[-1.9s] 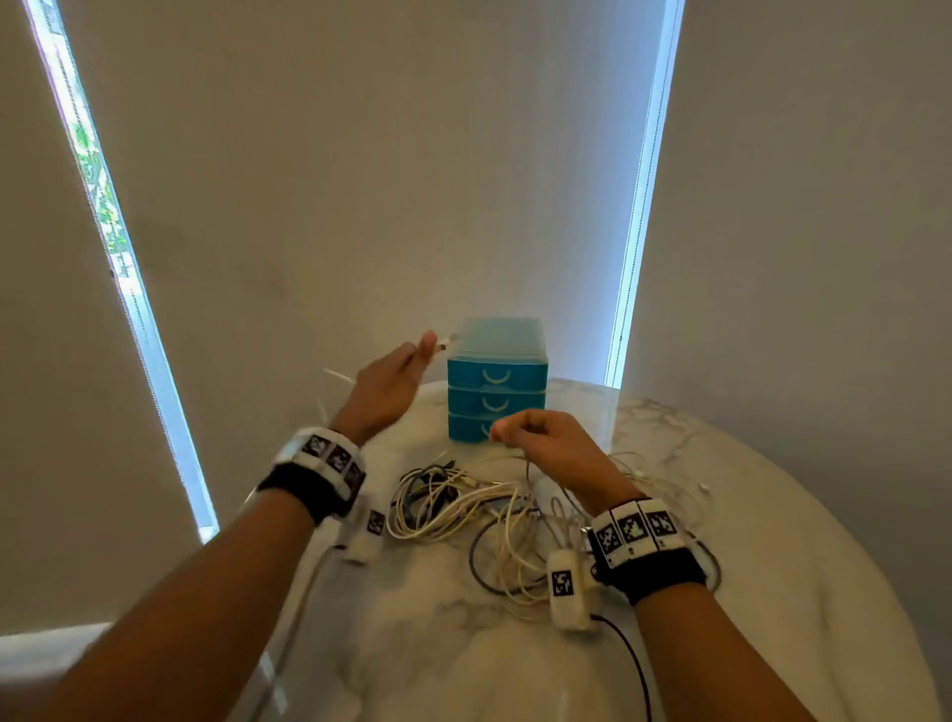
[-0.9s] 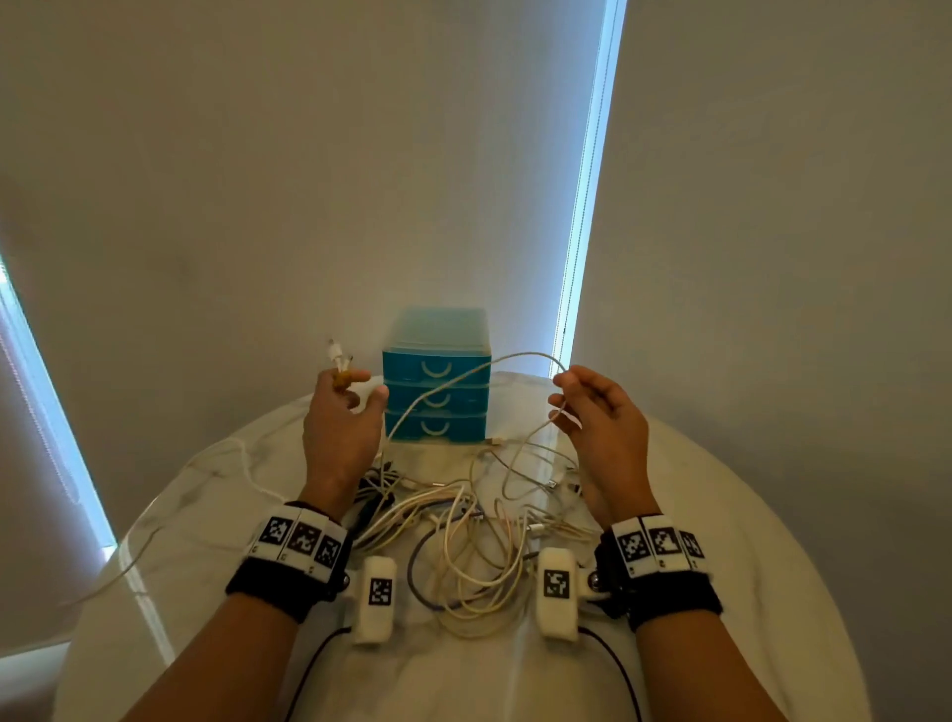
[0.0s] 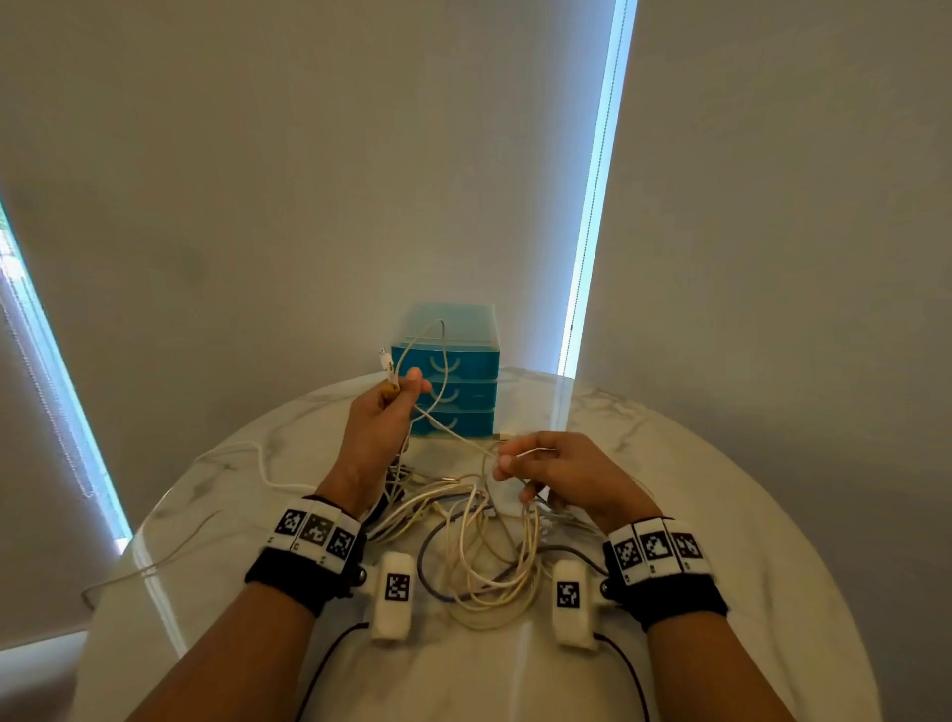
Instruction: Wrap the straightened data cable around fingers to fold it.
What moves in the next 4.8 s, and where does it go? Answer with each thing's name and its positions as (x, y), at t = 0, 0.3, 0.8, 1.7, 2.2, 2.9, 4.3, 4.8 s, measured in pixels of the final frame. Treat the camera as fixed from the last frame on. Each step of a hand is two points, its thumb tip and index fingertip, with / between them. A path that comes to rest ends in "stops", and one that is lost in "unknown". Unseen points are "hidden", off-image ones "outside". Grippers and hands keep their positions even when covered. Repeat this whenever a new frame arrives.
bunch of white data cables: (396, 384) (369, 384) (448, 397) (430, 412) (394, 382) (381, 378) (414, 392) (458, 395)
left hand: (413, 371)/(428, 391) (423, 366)/(400, 375) (462, 388)/(483, 427) (468, 406)/(459, 428) (422, 362)/(433, 395) (407, 353)/(427, 364) (401, 370)/(443, 380) (456, 390)/(477, 409)
right hand: (509, 457)/(506, 452) (549, 413)/(548, 393) (554, 416)/(562, 394) (566, 394)/(567, 375) (529, 409)/(529, 384) (464, 423)/(466, 392) (482, 406)/(466, 408) (485, 417)/(470, 395)

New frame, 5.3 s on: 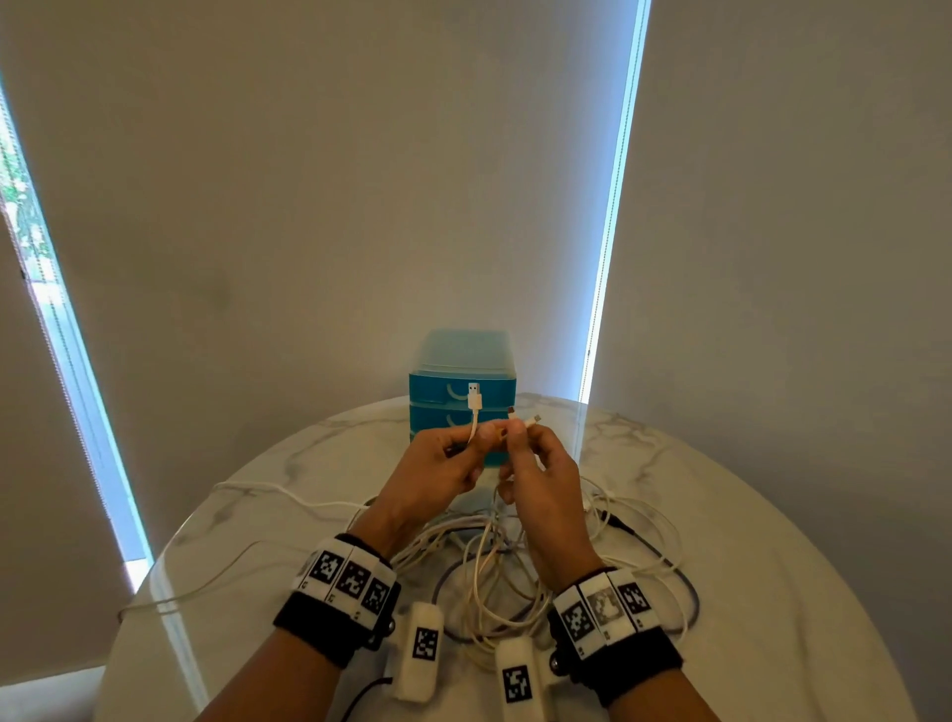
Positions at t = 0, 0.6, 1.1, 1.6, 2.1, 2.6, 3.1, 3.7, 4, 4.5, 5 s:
bunch of white data cables: (485, 430) (511, 439) (502, 447) (455, 391) (476, 406) (470, 427) (490, 396) (453, 373) (426, 433) (435, 428) (438, 380)
left hand: (489, 423)/(511, 425) (498, 427)/(522, 459) (462, 390)/(481, 429) (481, 429)/(479, 400) (398, 388)/(393, 415) (426, 353)/(417, 315) (465, 369)/(465, 378) (356, 380)/(281, 318) (301, 503)/(283, 431) (409, 479)/(374, 492) (329, 356)/(296, 390)
right hand: (520, 421)/(503, 423) (525, 428)/(497, 431) (503, 427)/(483, 447) (481, 340)/(462, 343) (569, 291)/(589, 330) (503, 319)/(488, 355) (571, 253)/(557, 274) (540, 273)/(552, 300) (488, 312)/(503, 345) (560, 282)/(573, 333) (651, 366)/(596, 362)

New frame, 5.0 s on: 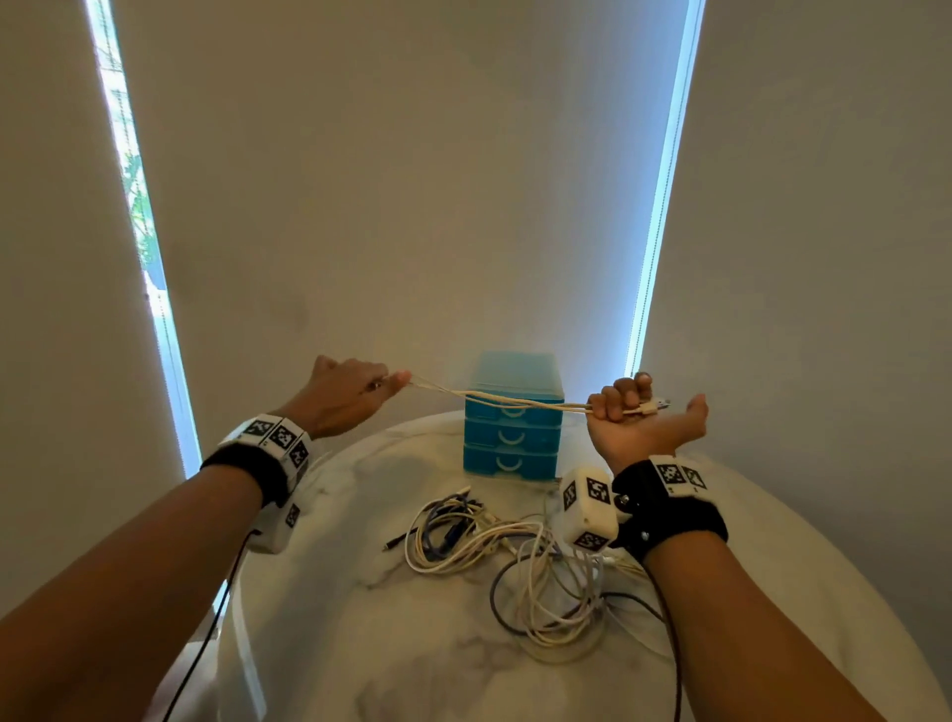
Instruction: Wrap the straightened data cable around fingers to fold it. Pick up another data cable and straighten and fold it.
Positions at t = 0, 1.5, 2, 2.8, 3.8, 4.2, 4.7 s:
bunch of white data cables: (498, 399) (572, 445) (568, 448) (561, 439) (498, 456) (566, 442) (490, 405)
left hand: (404, 374)/(373, 403) (568, 448)/(548, 474) (567, 445)/(577, 439) (580, 432)/(524, 484) (454, 370)/(440, 372) (577, 397)/(563, 448) (483, 373)/(484, 419)
right hand: (696, 393)/(644, 387) (649, 412)/(584, 415) (626, 406)/(581, 422) (618, 393)/(592, 410) (561, 379)/(565, 424) (599, 412)/(556, 427) (565, 467)/(564, 473)

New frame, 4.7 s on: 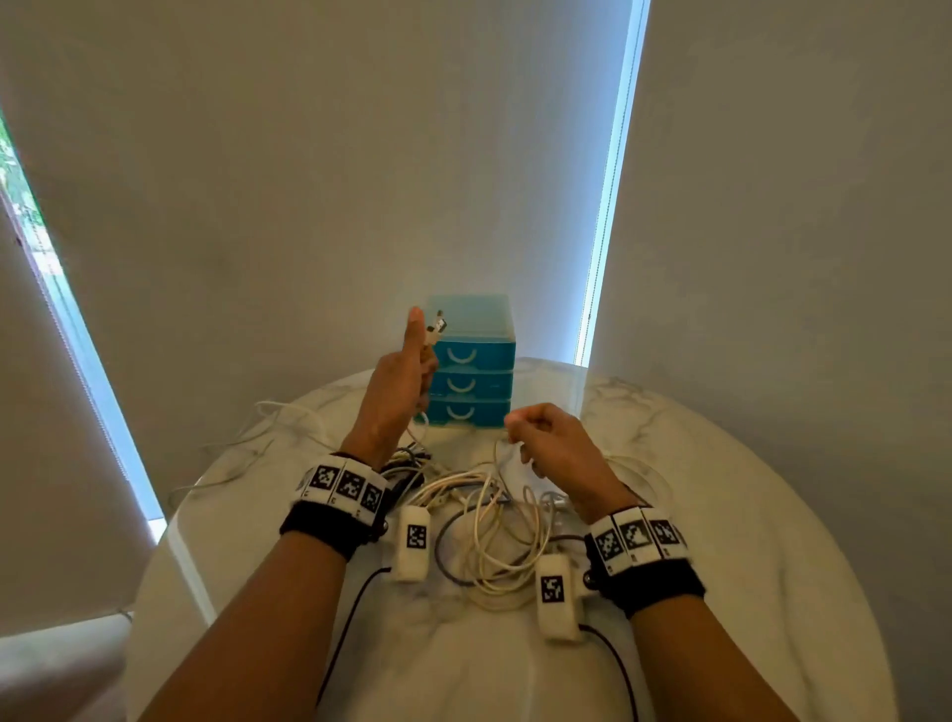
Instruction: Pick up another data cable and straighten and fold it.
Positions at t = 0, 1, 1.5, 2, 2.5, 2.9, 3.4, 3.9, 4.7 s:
bunch of white data cables: (427, 350) (421, 388) (447, 409) (454, 390) (447, 370) (362, 349) (380, 360) (446, 397) (447, 410)
thin beige data cable: (498, 451) (488, 393) (516, 396) (498, 401) (487, 397) (431, 415) (478, 376) (494, 372) (500, 378)
left hand: (418, 313)/(421, 366) (466, 378)/(478, 398) (488, 427)/(488, 452) (440, 368)/(466, 402) (458, 354)/(476, 385) (378, 339)/(399, 355) (409, 340)/(418, 373) (491, 410)/(484, 414) (487, 430)/(479, 436)
right hand: (513, 412)/(512, 418) (478, 446)/(484, 436) (585, 386)/(556, 380) (505, 411)/(482, 413) (500, 409)/(471, 410) (444, 464)/(434, 450) (521, 388)/(511, 369) (521, 378)/(512, 373) (541, 376)/(527, 367)

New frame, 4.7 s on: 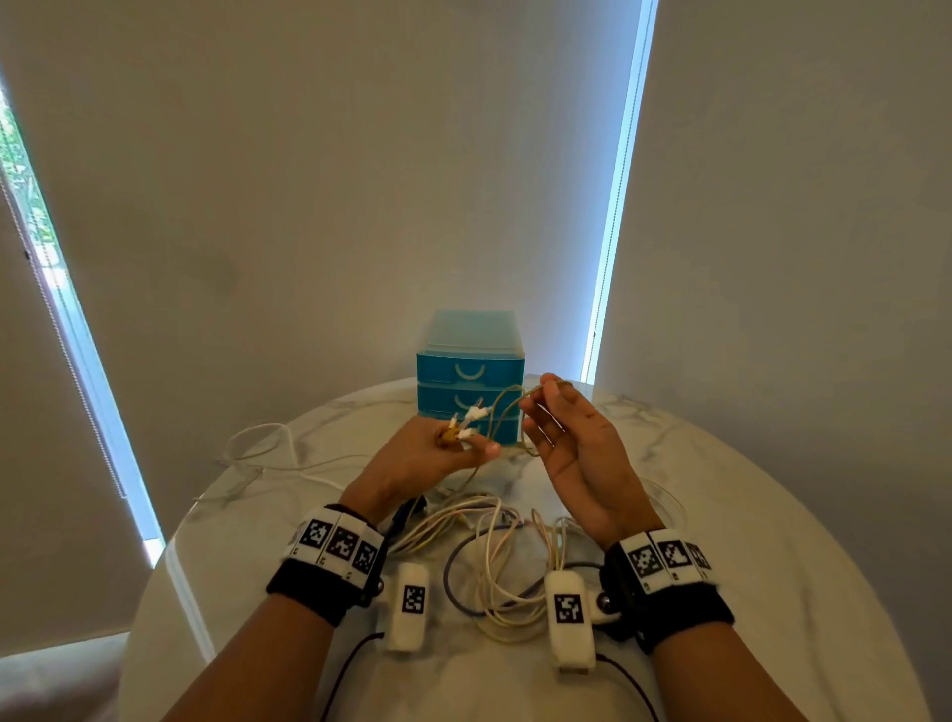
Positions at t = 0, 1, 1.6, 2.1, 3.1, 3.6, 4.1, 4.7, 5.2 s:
bunch of white data cables: (458, 427) (397, 383) (450, 416) (433, 394) (420, 412) (439, 411) (404, 382) (407, 379) (363, 370)
thin beige data cable: (513, 395) (512, 347) (516, 395) (539, 412) (578, 404) (578, 415) (566, 398) (484, 393) (445, 363)
left hand: (500, 448)/(490, 454) (432, 367)/(440, 373) (491, 423)/(491, 430) (481, 395)/(489, 406) (457, 414)/(452, 433) (462, 400)/(483, 397) (436, 362)/(442, 405) (446, 359)/(463, 388) (410, 350)/(424, 363)
right hand: (556, 392)/(541, 383) (549, 406)/(543, 404) (559, 387)/(539, 378) (483, 451)/(476, 443) (565, 404)/(557, 393) (551, 418)/(538, 406) (543, 420)/(530, 420) (521, 399)/(500, 394) (449, 387)/(447, 424)

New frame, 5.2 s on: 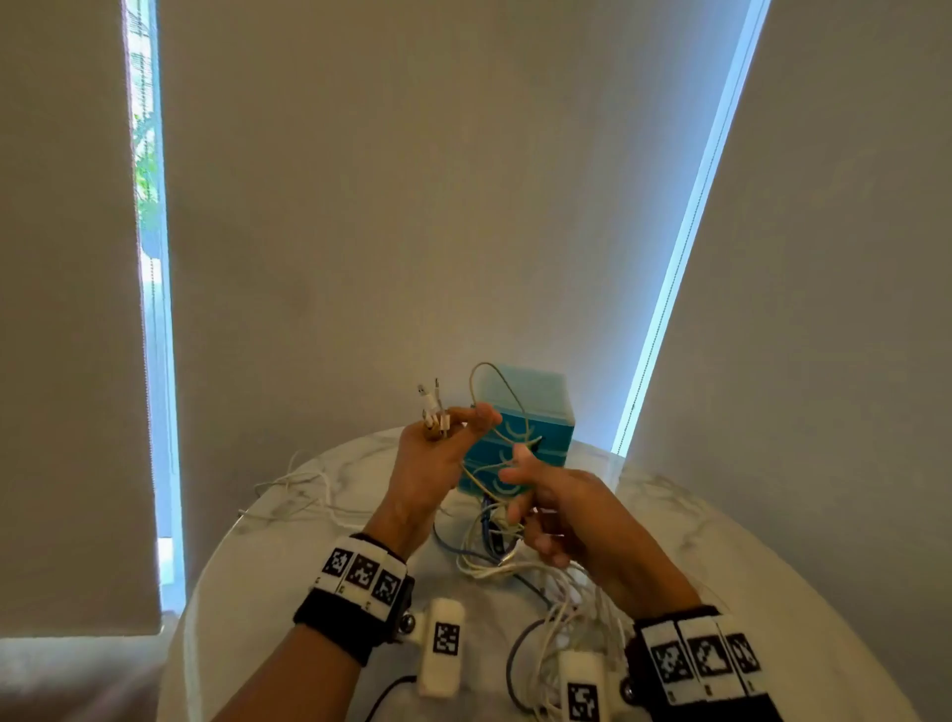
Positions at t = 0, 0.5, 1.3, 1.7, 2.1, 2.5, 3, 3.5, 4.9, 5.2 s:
bunch of white data cables: (434, 418) (329, 387) (342, 392) (342, 386) (335, 384) (347, 376) (428, 439) (330, 398) (481, 437) (481, 435)
thin beige data cable: (513, 424) (513, 501) (436, 492) (466, 413) (455, 441) (481, 463) (509, 367) (408, 305) (513, 488) (513, 471)
left hand: (483, 407)/(490, 420) (354, 360)/(376, 377) (363, 369)/(375, 377) (355, 367)/(381, 381) (349, 361)/(376, 379) (372, 358)/(392, 395) (455, 435)/(446, 469) (337, 367)/(365, 392) (501, 424)/(500, 468) (497, 416)/(506, 464)
right hand: (518, 450)/(506, 484) (702, 371)/(681, 359) (457, 508)/(459, 493) (525, 380)/(516, 388) (510, 458)/(517, 432) (551, 405)/(543, 403) (555, 354)/(550, 345) (456, 250)/(452, 200) (526, 440)/(542, 429) (514, 462)/(477, 470)

